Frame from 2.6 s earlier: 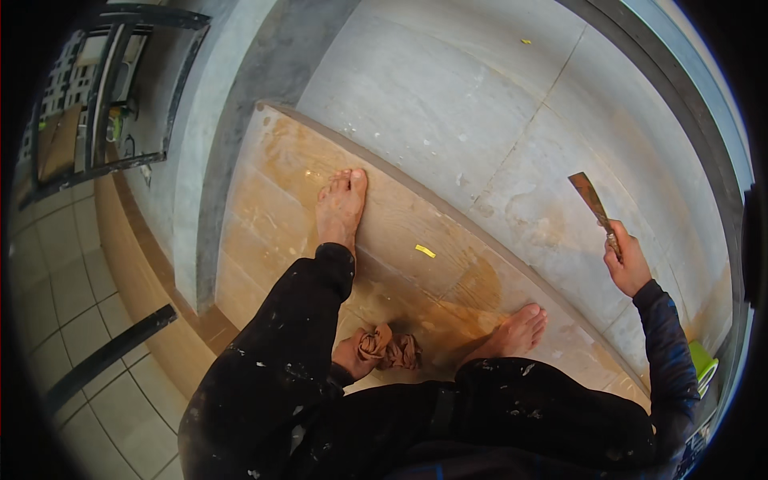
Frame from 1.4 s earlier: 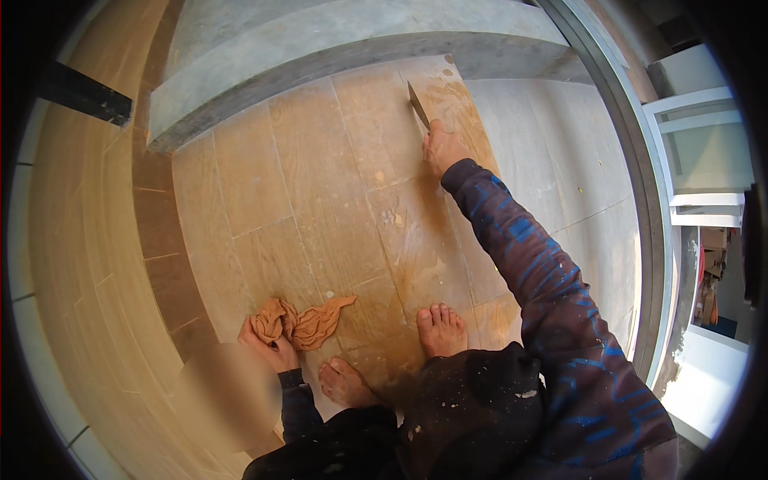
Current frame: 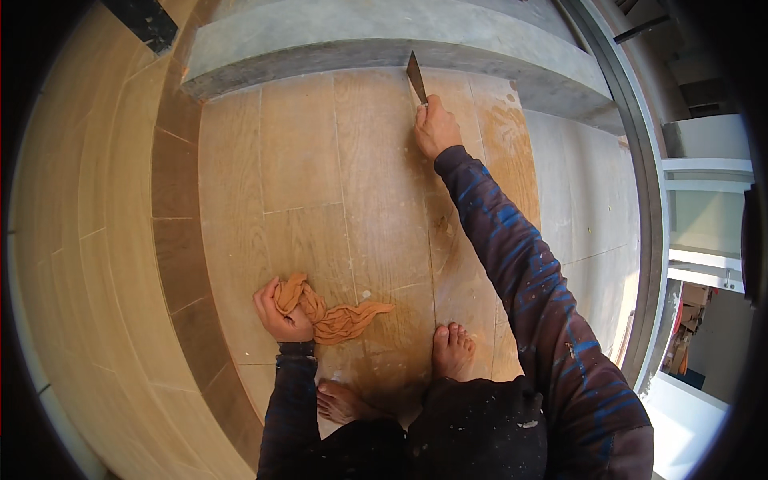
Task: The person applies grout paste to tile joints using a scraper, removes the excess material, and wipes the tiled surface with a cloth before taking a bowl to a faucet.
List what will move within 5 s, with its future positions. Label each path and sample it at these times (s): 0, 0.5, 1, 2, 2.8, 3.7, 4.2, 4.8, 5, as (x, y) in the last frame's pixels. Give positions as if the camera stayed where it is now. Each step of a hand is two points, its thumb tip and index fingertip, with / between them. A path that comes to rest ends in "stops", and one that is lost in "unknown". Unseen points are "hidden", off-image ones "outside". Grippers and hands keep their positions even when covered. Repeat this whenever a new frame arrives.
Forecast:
metal scraper with green handle: (420, 91) (440, 141) (457, 391) (479, 197) (370, 100) (380, 226) (411, 396) (324, 191) (381, 187)
orange wiping cloth: (324, 314) (330, 311) (331, 304) (318, 313) (319, 312) (306, 314) (278, 306) (307, 312) (310, 314)
left hand: (286, 299)/(277, 278) (296, 291)/(283, 271) (297, 295)/(283, 270) (282, 308)/(271, 281) (284, 308)/(271, 293) (278, 321)/(268, 301) (244, 305)/(237, 280) (304, 312)/(280, 300) (303, 312)/(280, 299)
right hand: (420, 106)/(427, 107) (434, 159)/(445, 161) (451, 411)/(460, 406) (493, 199)/(499, 194) (375, 117)/(378, 121) (376, 254)/(388, 256) (402, 421)/(414, 416) (356, 194)/(360, 188) (412, 195)/(417, 187)

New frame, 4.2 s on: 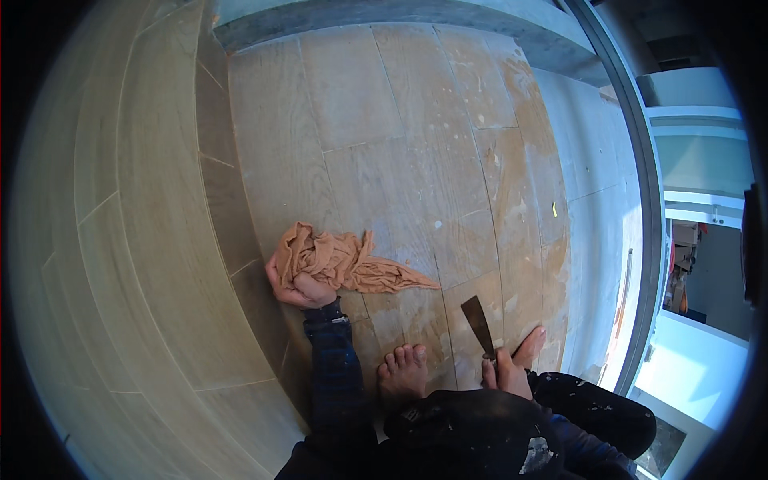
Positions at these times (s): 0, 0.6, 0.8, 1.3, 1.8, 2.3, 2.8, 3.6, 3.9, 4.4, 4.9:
metal scraper with green handle: (484, 336) (373, 135) (426, 128) (410, 99) (314, 43) (345, 158) (393, 304) (513, 267) (552, 179) (546, 325) (588, 385)
orange wiping cloth: (338, 263) (369, 265) (373, 267) (376, 271) (376, 323) (371, 332) (367, 339) (365, 331) (334, 281) (287, 158) (520, 310)
left hand: (298, 270)/(284, 244) (363, 268)/(339, 256) (361, 268)/(339, 255) (358, 282)/(336, 271) (371, 338)/(348, 340) (372, 349)/(349, 347) (376, 355)/(346, 357) (367, 334)/(340, 347) (327, 278)/(295, 289) (292, 135)/(254, 125) (509, 314)/(528, 301)
right hand: (482, 363)/(490, 356) (407, 134)/(411, 128) (458, 133)/(461, 126) (421, 122)/(421, 127) (309, 64)/(322, 64) (344, 200)/(356, 194) (398, 334)/(403, 326) (518, 290)/(516, 281) (552, 197)/(551, 199) (549, 344)/(552, 344) (586, 397)/(583, 398)

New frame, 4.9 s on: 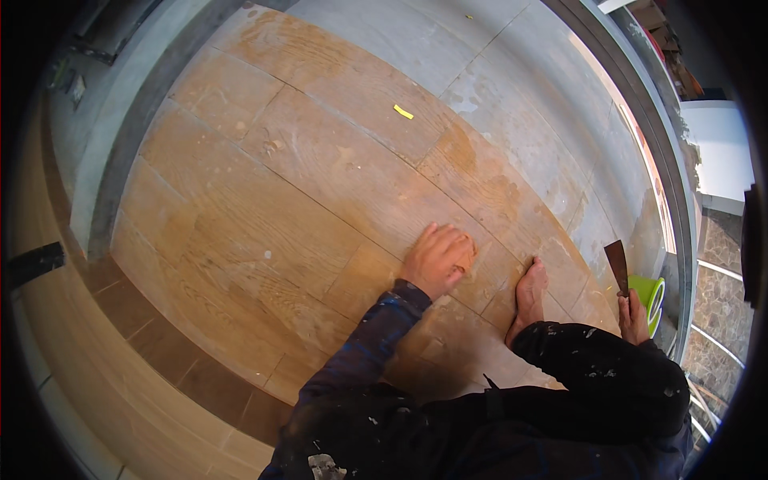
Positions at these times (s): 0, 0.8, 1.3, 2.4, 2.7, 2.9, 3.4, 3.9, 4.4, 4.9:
metal scraper with green handle: (622, 278) (351, 266) (401, 189) (235, 197) (362, 298) (408, 322) (395, 306) (475, 239) (464, 236) (464, 236)
orange wiping cloth: (451, 254) (279, 360) (305, 381) (312, 375) (311, 379) (312, 380) (319, 388) (375, 393) (350, 439) (349, 369)
left hand: (444, 265)/(454, 240) (292, 379)/(271, 374) (321, 399)/(298, 396) (335, 383)/(307, 395) (332, 386)/(306, 397) (330, 386)/(305, 396) (333, 392)/(315, 400) (368, 415)/(364, 394) (365, 470)/(342, 454) outside/(386, 477)
right hand: (623, 298)/(623, 297) (370, 254)/(369, 242) (420, 178)/(422, 165) (255, 223)/(264, 204) (377, 324)/(386, 308) (431, 347)/(441, 335) (432, 333)/(421, 312) (451, 277)/(442, 256) (340, 414)/(324, 414) (381, 391)/(353, 395)

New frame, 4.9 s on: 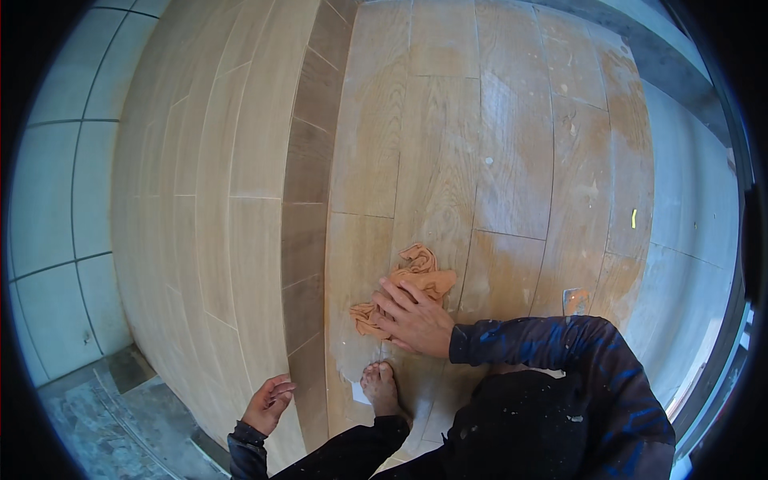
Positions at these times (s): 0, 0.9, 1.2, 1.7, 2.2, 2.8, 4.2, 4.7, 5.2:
orange wiping cloth: (406, 289) (426, 188) (580, 108) (523, 149) (428, 115) (555, 63) (538, 90) (585, 44) (570, 55)
left hand: (292, 396)/(290, 380) (289, 411)/(287, 398) (280, 410)/(277, 394) (376, 319)/(383, 302) (410, 160)/(390, 142) (429, 142)/(403, 122) (426, 145)/(401, 124) (426, 149)/(401, 127) (430, 152)/(403, 128)
right hand: (397, 329)/(381, 306) (363, 204)/(351, 184) (534, 70)/(538, 62) (459, 129)/(462, 101) (390, 120)/(378, 97) (563, 33)/(571, 19) (509, 93)/(510, 68) (576, 45)/(586, 36) (544, 42)/(544, 28)

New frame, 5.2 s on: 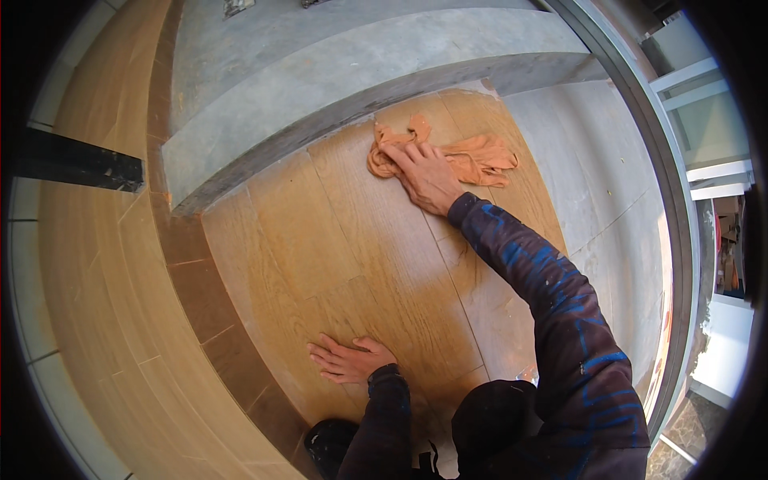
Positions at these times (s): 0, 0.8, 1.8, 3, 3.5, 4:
orange wiping cloth: (442, 156) (450, 163) (456, 113) (593, 382) (448, 343) (566, 294)
left hand: (356, 341)/(322, 336) (354, 339)/(321, 334) (338, 338)/(307, 334) (338, 319)/(308, 317) (335, 298)/(309, 294) (327, 303)/(298, 304)
right hand: (407, 155)/(402, 135) (402, 162)/(397, 145) (451, 98)/(446, 82) (591, 374)/(598, 366) (429, 378)/(433, 361) (555, 323)/(564, 314)

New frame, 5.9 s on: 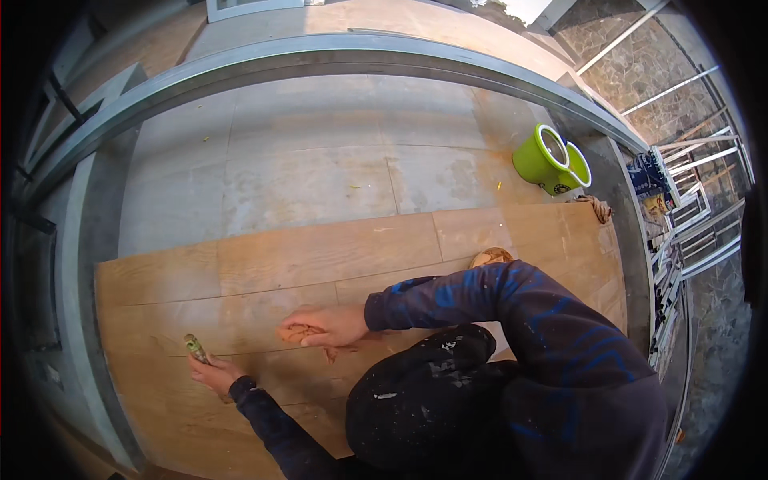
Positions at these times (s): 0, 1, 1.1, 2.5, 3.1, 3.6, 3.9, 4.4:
metal scraper with green handle: (208, 368) (347, 283) (372, 280) (391, 254) hidden hidden hidden hidden
orange wiping cloth: (314, 336) (407, 268) (434, 243) (540, 254) stops
round bowl of orange grout paste: (491, 260) (491, 260) (491, 260) (485, 235) (288, 255) hidden hidden hidden
small tan grout spreader: hidden hidden (496, 270) (490, 238) (308, 215) hidden hidden hidden
left hand: (204, 355)/(187, 354) (349, 290)/(347, 265) (372, 289)/(375, 264) (444, 242)/(438, 240) (296, 279)/(277, 293) unknown
right hand: (310, 286)/(304, 280) (419, 275)/(405, 268) (452, 245)/(442, 233) (495, 245)/(493, 234) (317, 208)/(308, 201) unknown

